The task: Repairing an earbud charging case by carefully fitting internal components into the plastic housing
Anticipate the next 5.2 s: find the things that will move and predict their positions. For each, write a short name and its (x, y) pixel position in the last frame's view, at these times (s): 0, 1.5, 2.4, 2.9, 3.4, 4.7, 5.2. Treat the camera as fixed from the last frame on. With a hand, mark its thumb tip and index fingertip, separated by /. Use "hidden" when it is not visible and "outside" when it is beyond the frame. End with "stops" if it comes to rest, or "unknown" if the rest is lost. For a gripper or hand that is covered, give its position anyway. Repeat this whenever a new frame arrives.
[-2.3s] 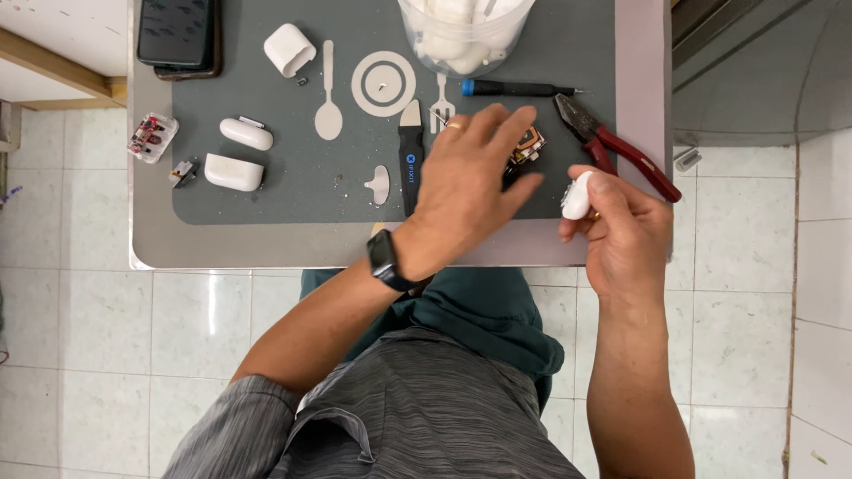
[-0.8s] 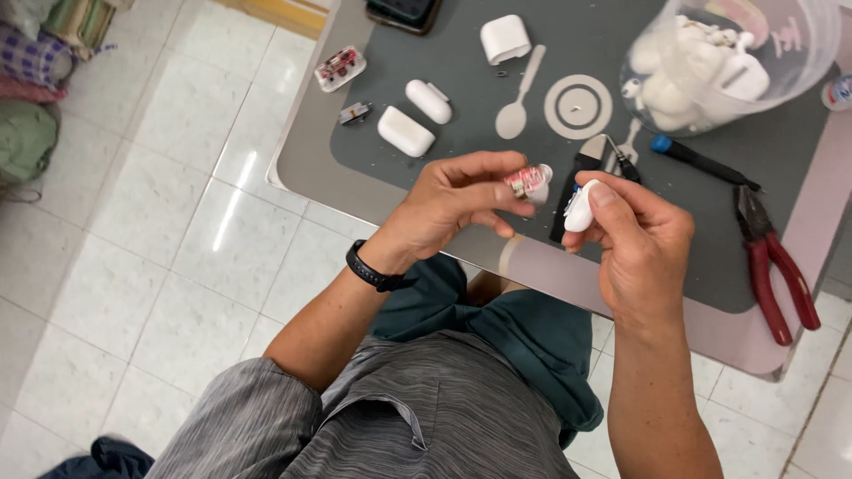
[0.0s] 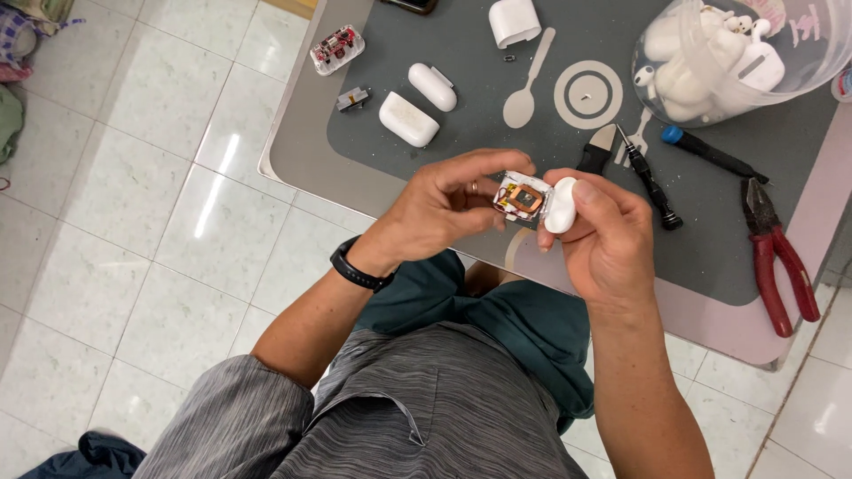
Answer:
earbud case inner assembly with circuitry: (520, 198) (528, 202) (529, 209) (534, 223) stops
white earbud case lid with hinge: (560, 205) (563, 198) (562, 220) (562, 229) (577, 227) stops
left hand: (506, 223)/(522, 158) (520, 231)/(527, 167) (540, 240)/(546, 173) (546, 256)/(559, 184) (544, 264)/(558, 179) (547, 267)/(562, 190) (548, 254)/(565, 184)
right hand: (578, 192)/(556, 176) (581, 183)/(559, 168) (581, 209)/(568, 183) (575, 218)/(572, 192) (595, 211)/(587, 190) (588, 224)/(572, 192) (593, 224)/(579, 191)

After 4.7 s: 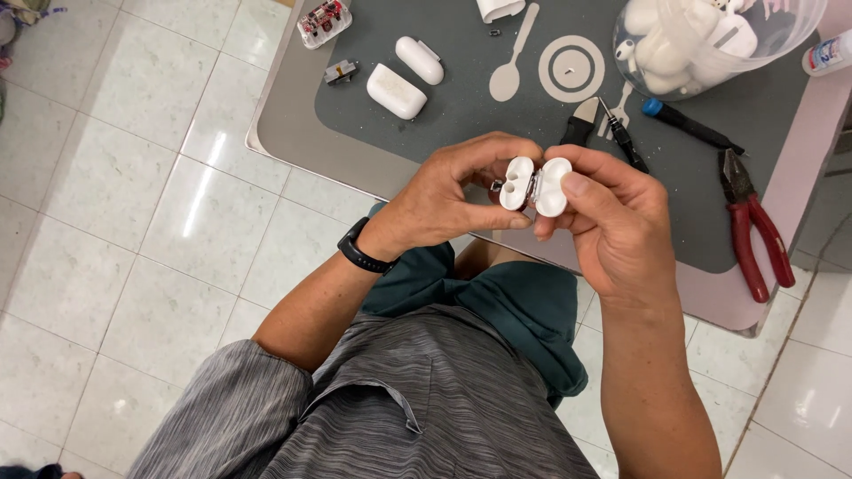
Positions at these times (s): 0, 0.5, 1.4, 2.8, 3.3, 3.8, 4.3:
left hand: (530, 224)/(543, 146) (532, 213)/(546, 140) (535, 214)/(547, 149) (531, 221)/(546, 151) (539, 219)/(551, 157) (536, 218)/(550, 154) (537, 220)/(550, 165)

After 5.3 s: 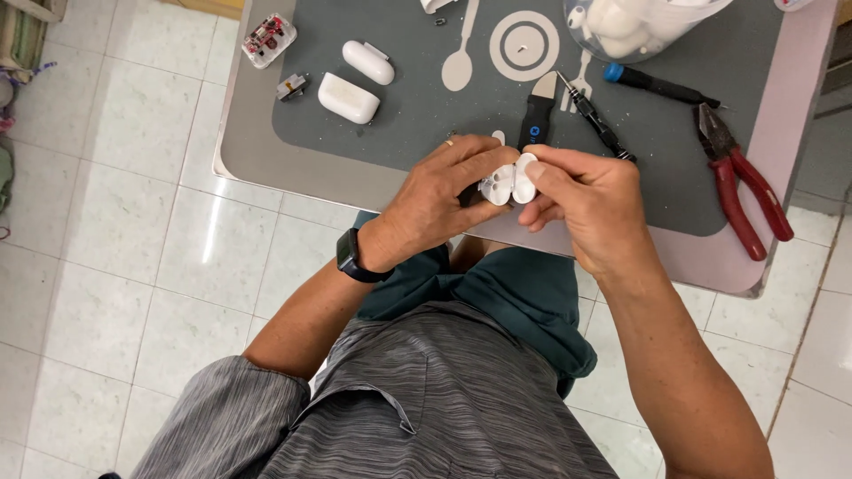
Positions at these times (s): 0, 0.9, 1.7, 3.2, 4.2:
earbud case inner assembly with circuitry: (497, 184) (492, 180) (489, 174) (472, 171) (474, 169)
white earbud case lid with hinge: (524, 178) (518, 177) (511, 175) (554, 179) (572, 169)
left hand: (512, 202)/(517, 150) (511, 205)/(512, 147) (509, 194)/(514, 142) (462, 191)/(483, 133) (475, 186)/(476, 134)
right hand: (530, 168)/(528, 148) (531, 171)/(528, 146) (523, 165)/(522, 142) (570, 174)/(557, 153) (586, 146)/(587, 128)

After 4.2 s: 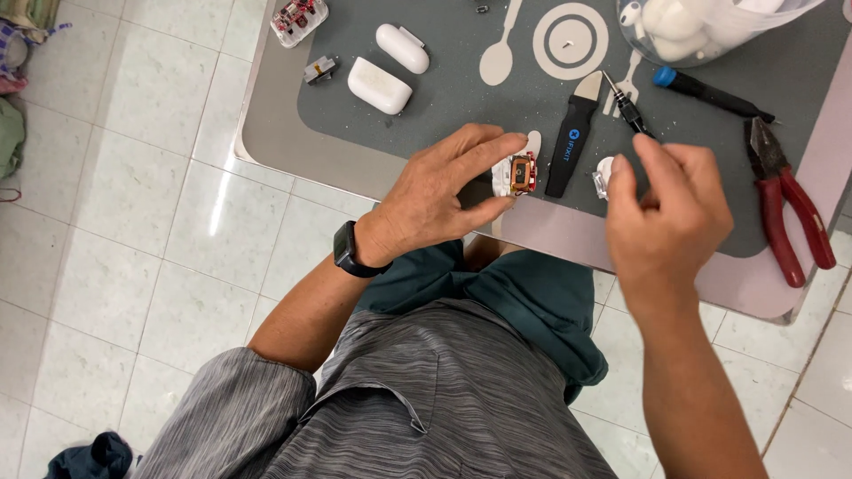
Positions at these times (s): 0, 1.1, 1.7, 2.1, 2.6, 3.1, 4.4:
earbud case inner assembly with circuitry: (514, 176) (507, 163) (508, 159) (509, 164) (515, 182) (514, 186) (517, 193)
left hand: (512, 192)/(521, 139) (496, 189)/(528, 139) (499, 187)/(506, 126) (507, 195)/(509, 125) (518, 206)/(532, 155) (518, 210)/(530, 158) (508, 222)/(525, 166)
right hand: (633, 158)/(638, 140) (512, 167)/(524, 141) (542, 169)/(535, 155) (526, 177)/(527, 152) (516, 191)/(530, 162) (520, 197)/(528, 168) (650, 229)/(665, 187)

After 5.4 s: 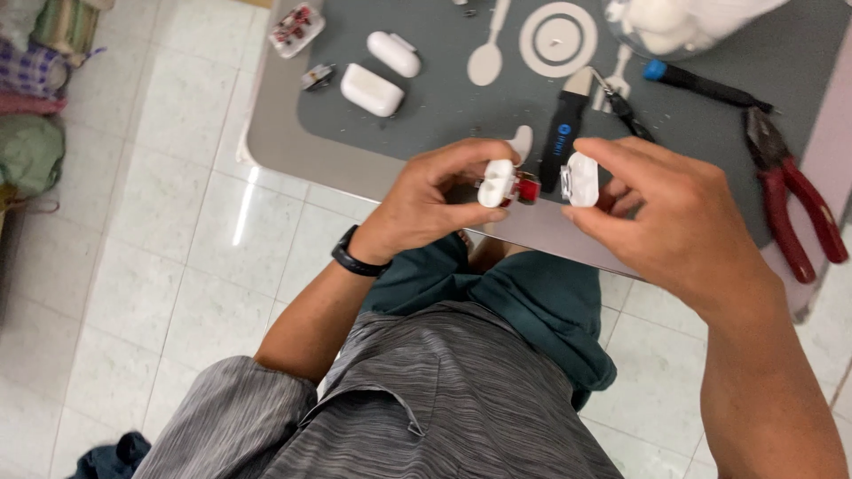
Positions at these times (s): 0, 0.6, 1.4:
white earbud case lid with hinge: (580, 180) (535, 182) (526, 190)
right hand: (574, 209)/(575, 154) (521, 212)/(528, 166) (513, 217)/(537, 171)

